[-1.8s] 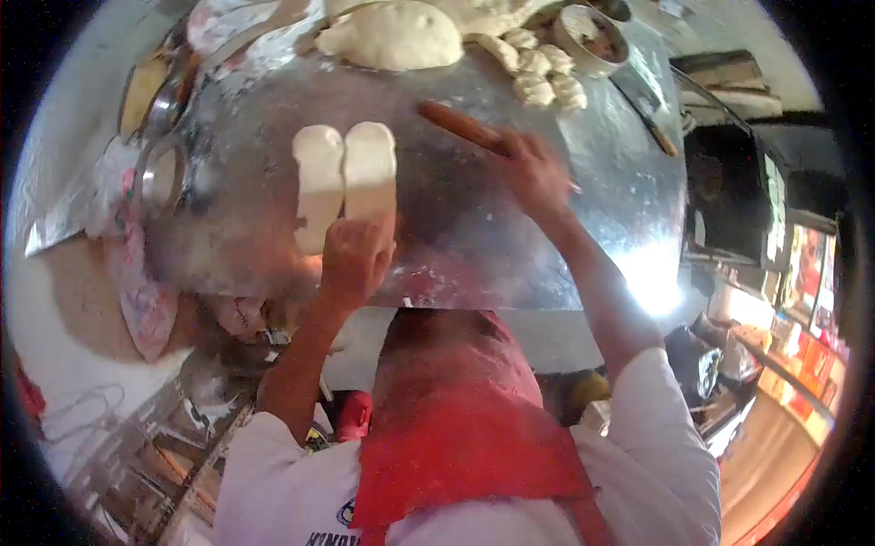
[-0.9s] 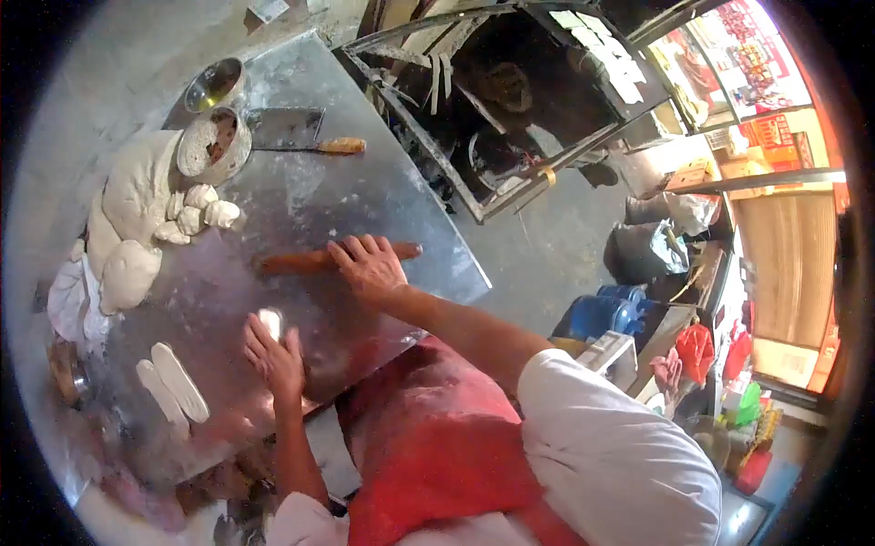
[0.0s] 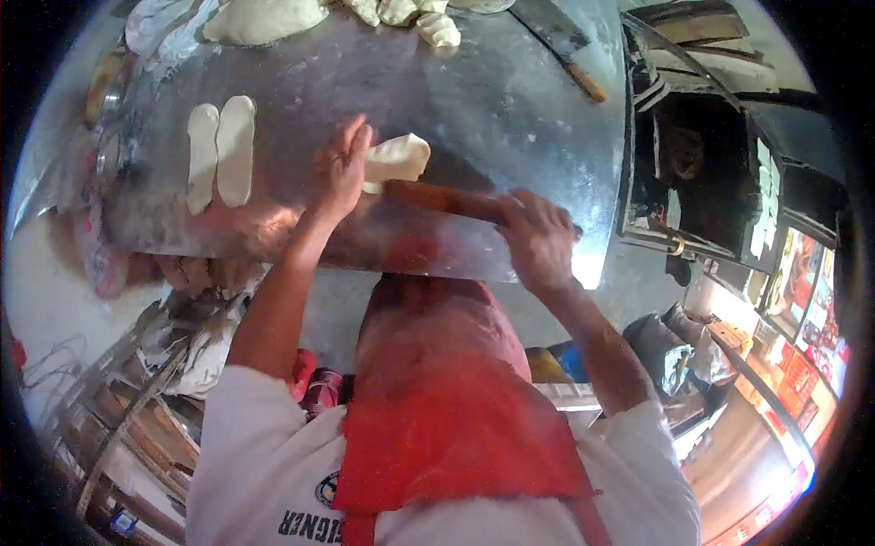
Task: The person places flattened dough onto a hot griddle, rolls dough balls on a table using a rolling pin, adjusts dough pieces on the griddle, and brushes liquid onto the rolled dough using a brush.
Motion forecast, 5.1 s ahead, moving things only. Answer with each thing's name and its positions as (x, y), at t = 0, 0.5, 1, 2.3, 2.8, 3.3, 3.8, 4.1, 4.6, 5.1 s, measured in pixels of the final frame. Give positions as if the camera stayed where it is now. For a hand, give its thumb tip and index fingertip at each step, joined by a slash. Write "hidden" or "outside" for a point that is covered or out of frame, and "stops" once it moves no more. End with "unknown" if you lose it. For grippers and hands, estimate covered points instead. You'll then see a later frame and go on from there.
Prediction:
wooden rolling pin: (479, 206) (412, 160) (423, 119) (364, 109) (549, 144) (580, 145) (554, 203) (554, 199) (425, 156) (433, 142)
oval dough piece: (392, 161) (390, 152) (390, 152) (349, 153) (275, 145) stops
oval dough piece: (439, 31) (439, 31) (439, 31) (439, 31) (439, 31) (421, 119) (428, 197) (428, 167) (418, 168) (418, 168)
left hand: (375, 128)/(370, 111) (390, 132)/(380, 95) (411, 89)/(394, 42) (325, 219)/(331, 201) (334, 120)/(342, 87) (435, 121)/(434, 83) (454, 201)/(440, 156) (451, 147)/(423, 109) (385, 134)/(361, 100) (401, 102)/(379, 67)
right hand: (502, 221)/(506, 193) (434, 170)/(457, 126) (439, 111)/(467, 70) (363, 124)/(359, 100) (531, 148)/(550, 127) (575, 154)/(594, 138) (562, 222)/(577, 194) (562, 228)/(578, 201) (450, 160)/(460, 118) (465, 139)/(480, 103)

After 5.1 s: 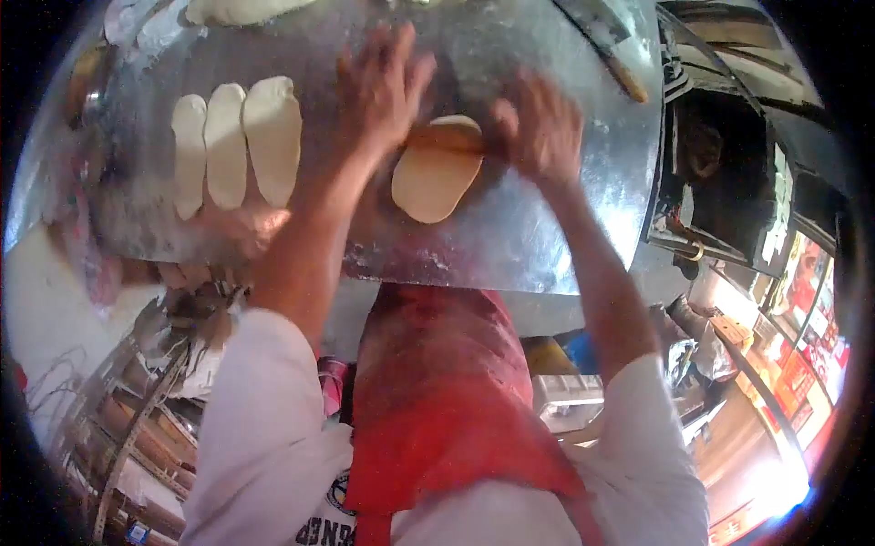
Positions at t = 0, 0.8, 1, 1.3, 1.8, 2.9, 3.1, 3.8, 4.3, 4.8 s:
wooden rolling pin: (462, 139) (492, 219) (535, 234) (596, 232) (380, 66) (609, 141) (602, 154) (590, 203) (492, 195) (495, 217)
oval dough piece: (437, 169) (437, 169) (437, 164) (438, 95) (356, 135) (336, 133) stops
oval dough piece: outside outside outside outside outside (461, 24) (476, 198) (482, 175) (473, 176) (473, 176)
left hand: (426, 91)/(399, 48) (467, 167)/(447, 122) (467, 121)/(455, 104) (430, 70)/(435, 52) (331, 217)/(334, 199) (470, 51)/(464, 17) (501, 223)/(487, 179) (503, 161)/(477, 115) (458, 170)/(437, 116) (474, 226)/(454, 161)
right hand: (497, 136)/(515, 95) (505, 241)/(503, 210) (558, 266)/(563, 240) (587, 257)/(605, 225) (367, 79)/(367, 52) (599, 150)/(622, 129) (603, 175)/(620, 149) (599, 242)/(615, 218) (504, 204)/(537, 154) (502, 232)/(540, 185)

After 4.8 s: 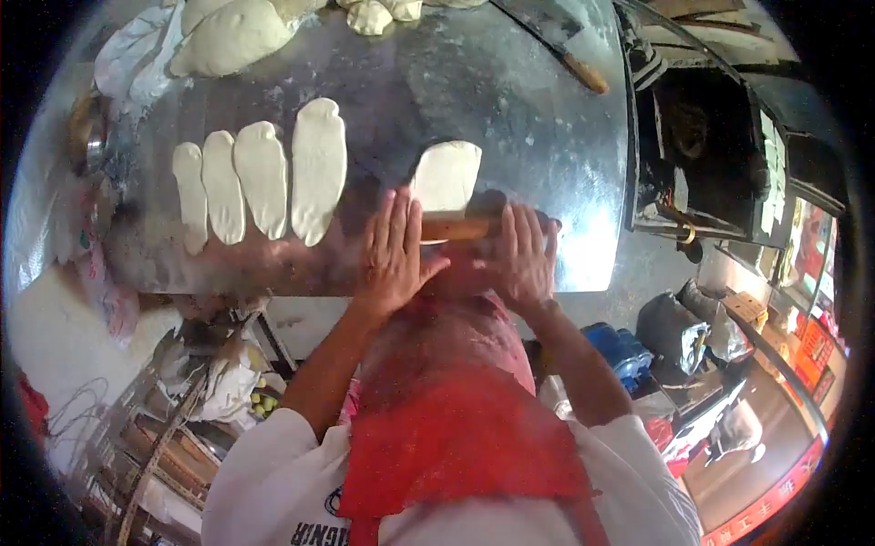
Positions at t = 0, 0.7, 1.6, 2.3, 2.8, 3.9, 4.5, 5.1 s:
wooden rolling pin: (468, 227) (516, 237) (428, 89) (456, 71) (456, 71) hidden hidden hidden
oval dough piece: (444, 188) (445, 189) (361, 181) (679, 417) hidden hidden hidden hidden
rectangular flatbread: hidden hidden hidden hidden hidden (743, 147) (775, 216) (782, 177)
rectangular flatbread: hidden hidden hidden hidden hidden (787, 199) (787, 199) (770, 185)
left hand: (447, 237)/(417, 180) (464, 149)/(445, 116) (371, 253)/(378, 230) (674, 325)/(671, 294) (725, 309)/(709, 300) (770, 157)/(763, 147) (774, 218)/(780, 199) (768, 167)/(762, 154)
right hand: (476, 240)/(506, 190) (538, 267)/(542, 241) (418, 110)/(424, 77) (712, 392)/(701, 344) (659, 362)/(658, 354) (791, 230)/(783, 224) (796, 231)/(792, 215) (784, 225)/(784, 213)

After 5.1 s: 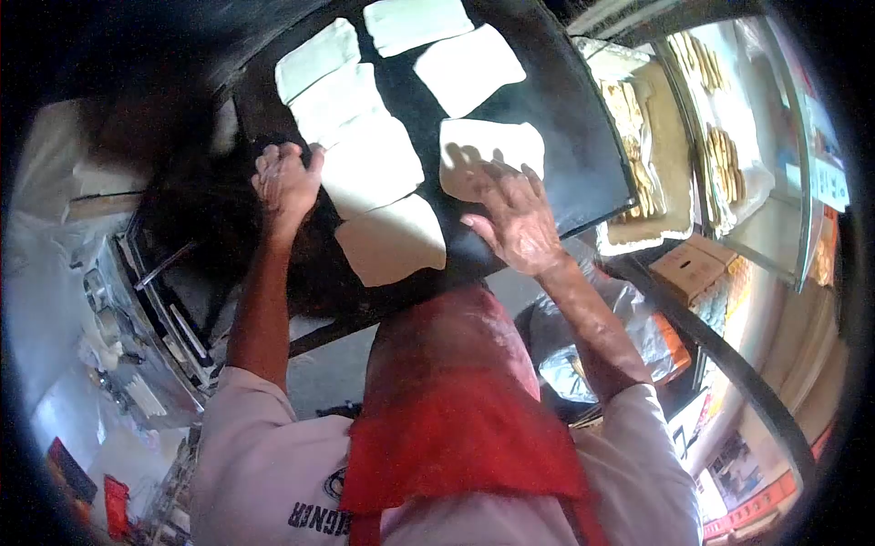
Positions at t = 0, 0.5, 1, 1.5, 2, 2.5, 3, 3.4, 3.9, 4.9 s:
rectangular flatbread: (492, 160) (496, 142) (496, 142) (496, 142) (496, 142) (496, 142) (496, 142) (496, 142) (507, 161) (495, 148)
rectangular flatbread: (368, 165) (390, 178) (389, 173) (374, 150) (374, 150) (374, 150) (374, 150) (387, 146) (373, 150) (373, 150)
rectangular flatbread: (391, 240) (391, 240) (458, 209) (389, 223) (396, 219) (396, 219) (396, 219) (396, 219) (409, 222) (410, 220)
rectangular flatbread: (336, 104) (336, 104) (336, 104) (343, 107) (375, 106) (323, 109) (343, 94) stops
left hand: (324, 150)/(299, 149) (377, 213)/(369, 179) (399, 212)/(391, 168) (309, 105)/(300, 110) (331, 69)/(329, 54) (333, 142)/(325, 111) (361, 110)/(350, 73) (369, 151)/(359, 110) (449, 283)/(438, 223) (393, 202)/(383, 146)
right hand: (471, 215)/(482, 166) (469, 146)/(409, 167) (570, 182)/(468, 170) (380, 212)/(379, 170) (451, 51)/(371, 78) (376, 77)/(388, 40) (419, 87)/(433, 41) (443, 109)/(462, 60) (494, 217)/(498, 165) (450, 211)/(480, 163)

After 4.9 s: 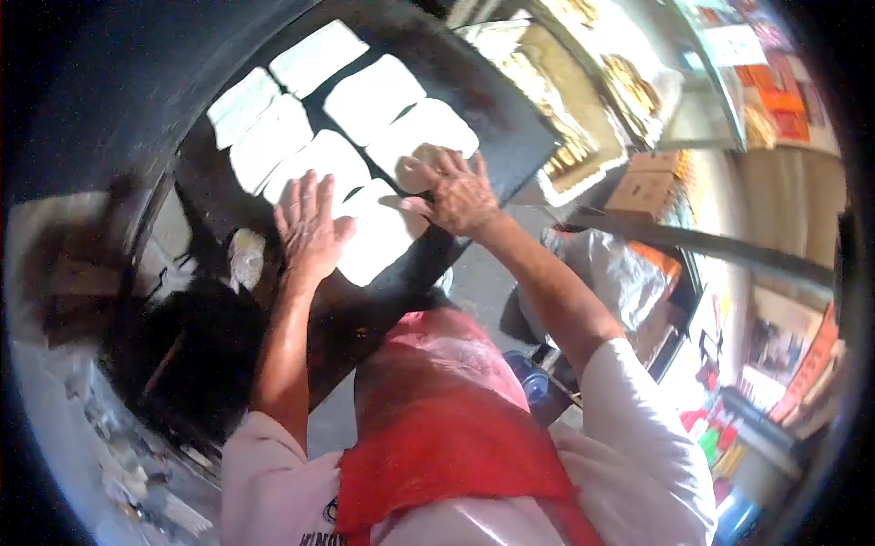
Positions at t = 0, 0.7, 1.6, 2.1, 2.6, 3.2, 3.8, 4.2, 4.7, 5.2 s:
wooden rolling pin: hidden hidden hidden hidden hidden hidden (160, 488) (160, 488) (179, 484) (175, 484)
oval dough piece: hidden hidden hidden hidden hidden hidden (143, 479) (143, 479) (143, 479) (184, 495)
left hand: (351, 223)/(326, 175) (346, 418)/(343, 419) (410, 415)/(411, 409) unknown
right hand: (405, 208)/(415, 159) (544, 217)/(538, 217) outside unknown

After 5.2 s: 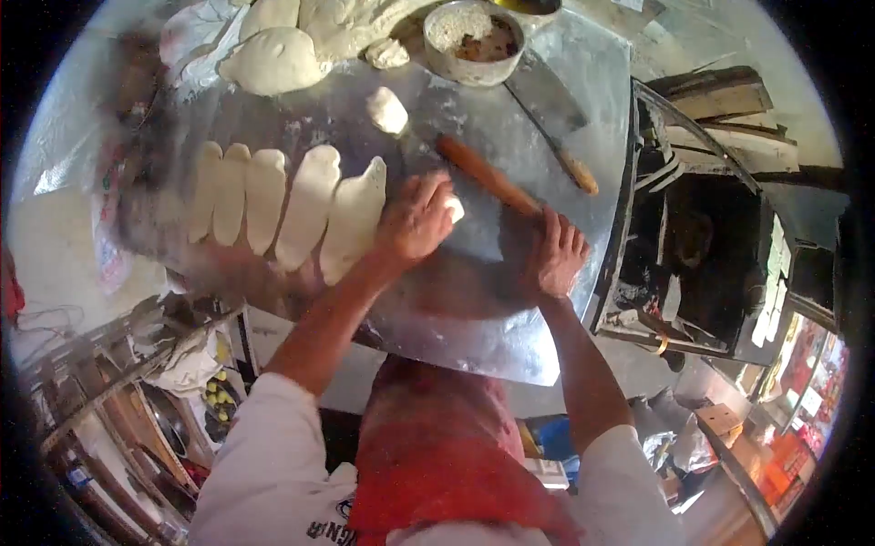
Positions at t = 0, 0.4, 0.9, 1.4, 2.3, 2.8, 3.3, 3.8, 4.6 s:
wooden rolling pin: (514, 195) (537, 260) (562, 282) (455, 276) (478, 233) (495, 326) (550, 332) (483, 187) (602, 185)
oval dough piece: (443, 209) (441, 286) (449, 272) (446, 263) (446, 263) (446, 255) (459, 179) (405, 218) (408, 217)
small dough ball: (387, 111) (387, 111) (387, 111) (387, 111) (387, 111) (387, 111) (387, 111) (387, 111) (519, 212)
left hand: (445, 198)/(444, 170) (461, 313)/(451, 277) (489, 253)/(465, 206) (440, 224)/(434, 182) (465, 193)/(459, 140) (473, 224)/(468, 195) (441, 237)/(459, 228) (388, 289)/(398, 259) (525, 221)/(526, 183)
right hand: (536, 235)/(548, 208) (549, 295)/(564, 267) (557, 318)/(580, 299) (482, 285)/(498, 251) (502, 226)/(534, 188) (522, 354)/(528, 329) (538, 346)/(561, 315) (490, 205)/(493, 173) (597, 199)/(610, 174)

